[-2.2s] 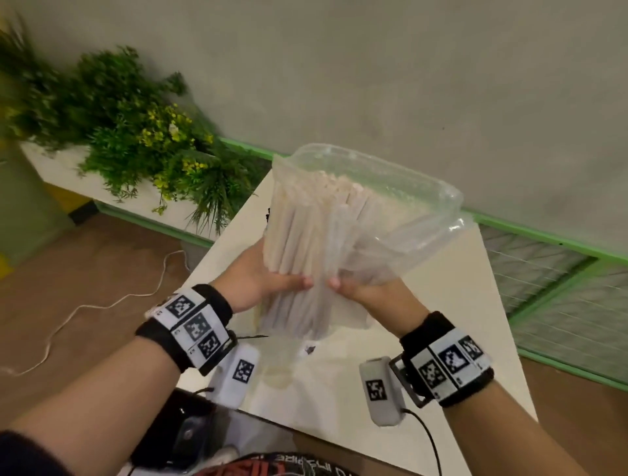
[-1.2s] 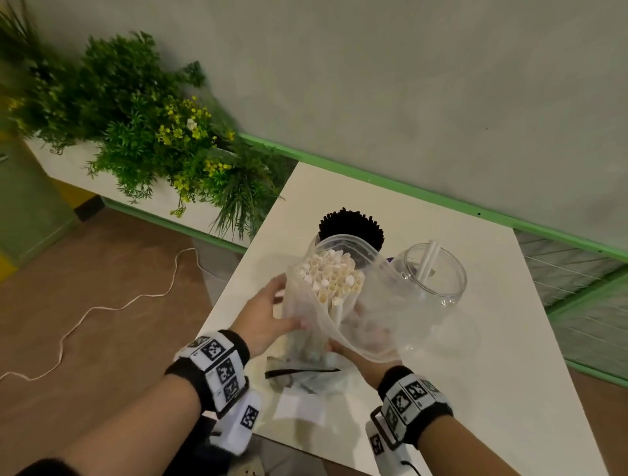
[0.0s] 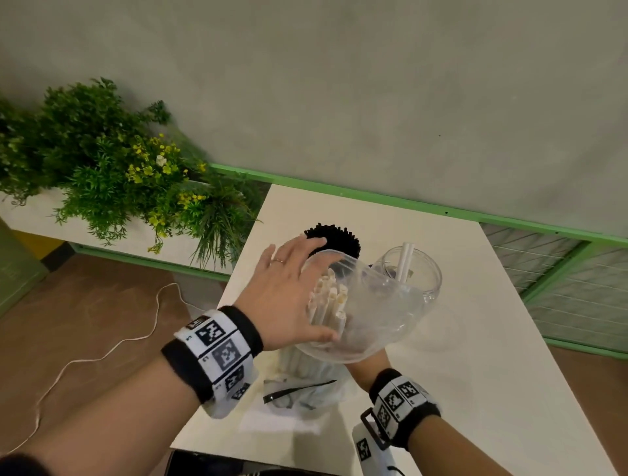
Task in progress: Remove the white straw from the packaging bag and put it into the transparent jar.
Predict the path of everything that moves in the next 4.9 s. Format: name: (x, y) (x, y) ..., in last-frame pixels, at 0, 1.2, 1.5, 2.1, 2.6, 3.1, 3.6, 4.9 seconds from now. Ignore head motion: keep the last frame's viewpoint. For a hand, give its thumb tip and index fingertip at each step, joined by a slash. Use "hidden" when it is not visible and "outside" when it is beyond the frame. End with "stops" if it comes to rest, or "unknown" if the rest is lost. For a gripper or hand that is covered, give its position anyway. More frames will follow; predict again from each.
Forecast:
clear plastic packaging bag: (343, 329) (325, 366) (315, 366) (304, 370) (298, 364) (295, 366) (297, 369) (301, 378)
large bundle of white straws: (324, 309) (330, 323) (322, 324) (317, 322) (314, 322) (311, 320) (314, 324) (309, 319)
left hand: (339, 335)/(336, 254) (341, 281)/(330, 276) (329, 285)/(332, 286) (296, 276)/(302, 288) (289, 295)/(287, 302) (271, 297)/(277, 289) (273, 312)/(282, 309) (299, 348)/(286, 320)
right hand: (351, 311)/(350, 295) (321, 352)/(346, 290) (315, 355)/(341, 300) (318, 357)/(339, 303) (311, 358)/(331, 312) (310, 360)/(333, 306) (320, 355)/(343, 317) (321, 355)/(334, 335)

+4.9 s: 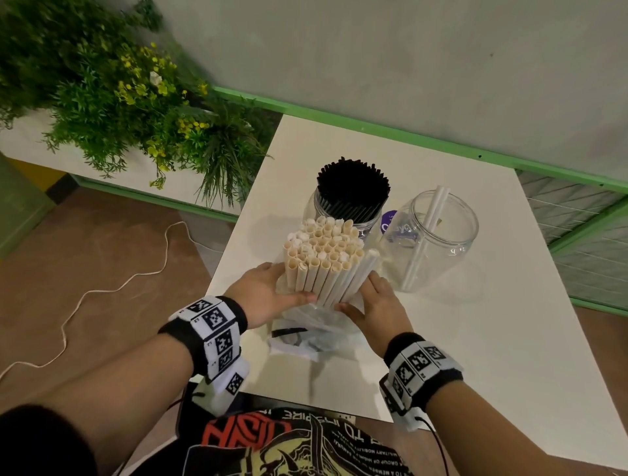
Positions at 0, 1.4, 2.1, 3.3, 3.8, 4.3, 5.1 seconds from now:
clear plastic packaging bag: (316, 326) (328, 323) (327, 321) (333, 317) stops
large bundle of white straws: (326, 265) (336, 284) (337, 285) (337, 280) (339, 274) (325, 277) (342, 280)
handful of white straws: hidden hidden hidden hidden hidden (385, 260) (529, 166)
left hand: (316, 295)/(301, 265) (369, 268)/(366, 260) (371, 265)/(368, 257) (353, 271)/(368, 242) (347, 256)/(353, 236) (348, 252)/(351, 244) (367, 248)/(363, 248)
right hand: (337, 303)/(351, 283) (359, 341)/(366, 278) (355, 342)/(367, 288) (330, 282)/(342, 241) (338, 265)/(349, 251) (373, 252)/(389, 223) (583, 126)/outside

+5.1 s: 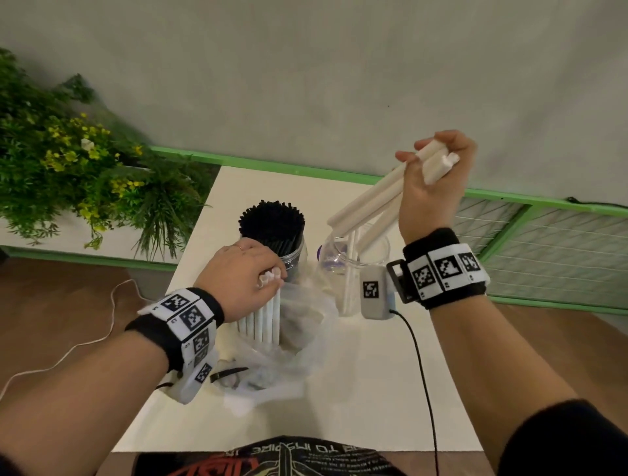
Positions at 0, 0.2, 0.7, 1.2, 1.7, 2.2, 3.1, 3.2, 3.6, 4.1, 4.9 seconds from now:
large bundle of white straws: (261, 314) (266, 313) (266, 310) (266, 309) (266, 309) (267, 310) (267, 309) (273, 311) (266, 320) stops
handful of white straws: (388, 196) (395, 202) (354, 252) (354, 247) (354, 247) (354, 246) (363, 250) stops
left hand: (279, 280)/(280, 281) (285, 277)/(284, 278) (280, 272)/(280, 273) (279, 272)/(280, 274) (280, 271)/(281, 273) (281, 272)/(282, 274) (277, 291)/(268, 261) (284, 291)/(276, 264) (279, 286)/(273, 274) (274, 282)/(272, 274) (271, 282)/(268, 274)
right hand: (418, 163)/(438, 139) (420, 170)/(435, 146) (354, 221)/(356, 211) (362, 217)/(367, 184) (358, 213)/(360, 214) (354, 216)/(359, 203) (252, 307)/(254, 273) (263, 308)/(265, 277) (277, 294)/(279, 275) (280, 286)/(283, 265) (277, 291)/(269, 264)

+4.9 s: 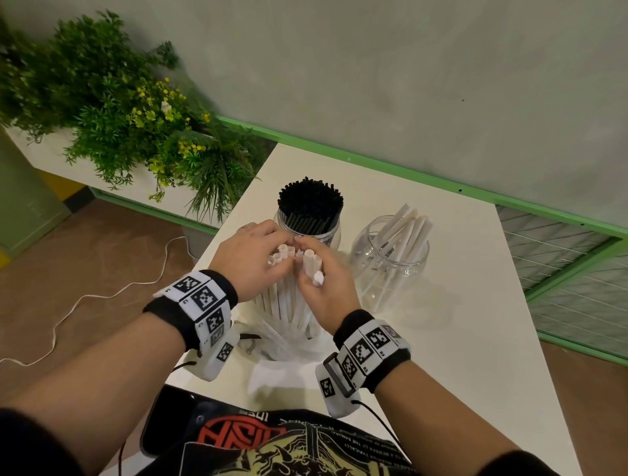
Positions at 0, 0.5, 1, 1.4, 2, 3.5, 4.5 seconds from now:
handful of white straws: (311, 273) (323, 278) (362, 251) (468, 188) (438, 227) (400, 250) (385, 251)
right hand: (300, 267)/(298, 239) (331, 250)/(327, 225) (398, 202)/(405, 183) (518, 153)/(549, 127) (475, 205)/(492, 184) (433, 215)/(439, 205) (392, 238)/(390, 221)

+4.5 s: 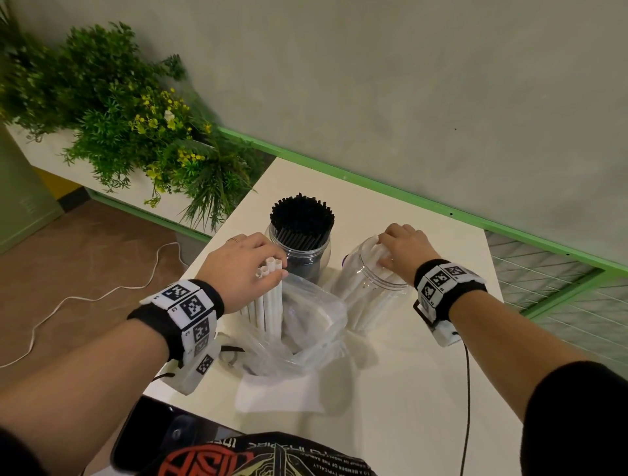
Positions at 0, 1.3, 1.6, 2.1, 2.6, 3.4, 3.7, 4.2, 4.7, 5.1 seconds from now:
handful of white straws: (373, 270) (382, 266) (378, 267) (377, 265) (376, 266) (382, 268) (380, 269) (384, 267) stops
left hand: (284, 271)/(283, 268) (284, 268)/(284, 266) (283, 269)/(283, 266) (286, 268)/(285, 265) (286, 266)/(284, 264) (287, 267)/(286, 265) (286, 268)/(285, 265) (287, 268)/(287, 266) (280, 269)/(285, 255) (270, 283)/(278, 248)
right hand: (381, 258)/(379, 241) (400, 225)/(395, 228) (387, 230)/(386, 220) (390, 259)/(390, 222) (376, 239)/(383, 230) (384, 245)/(384, 223) (383, 236)/(384, 226) (391, 238)/(402, 210) (283, 291)/(298, 246) (266, 288)/(268, 265)

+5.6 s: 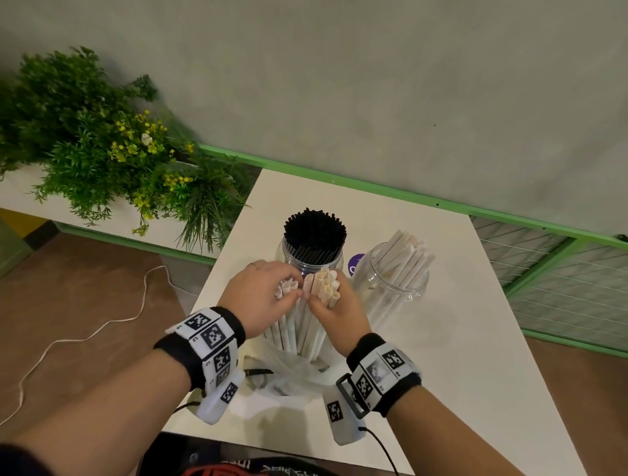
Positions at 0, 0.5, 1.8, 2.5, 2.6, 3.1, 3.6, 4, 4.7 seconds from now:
handful of white straws: (319, 306) (329, 322) (422, 248) (401, 266) (399, 266) (390, 267) stops
right hand: (304, 292)/(312, 279) (339, 280)/(328, 259) (454, 220)/(454, 201) (432, 251)/(411, 242) (427, 253)/(406, 245) (403, 250)/(399, 246) (413, 230)/(411, 232) (417, 275)/(424, 256) (408, 261)/(407, 239)

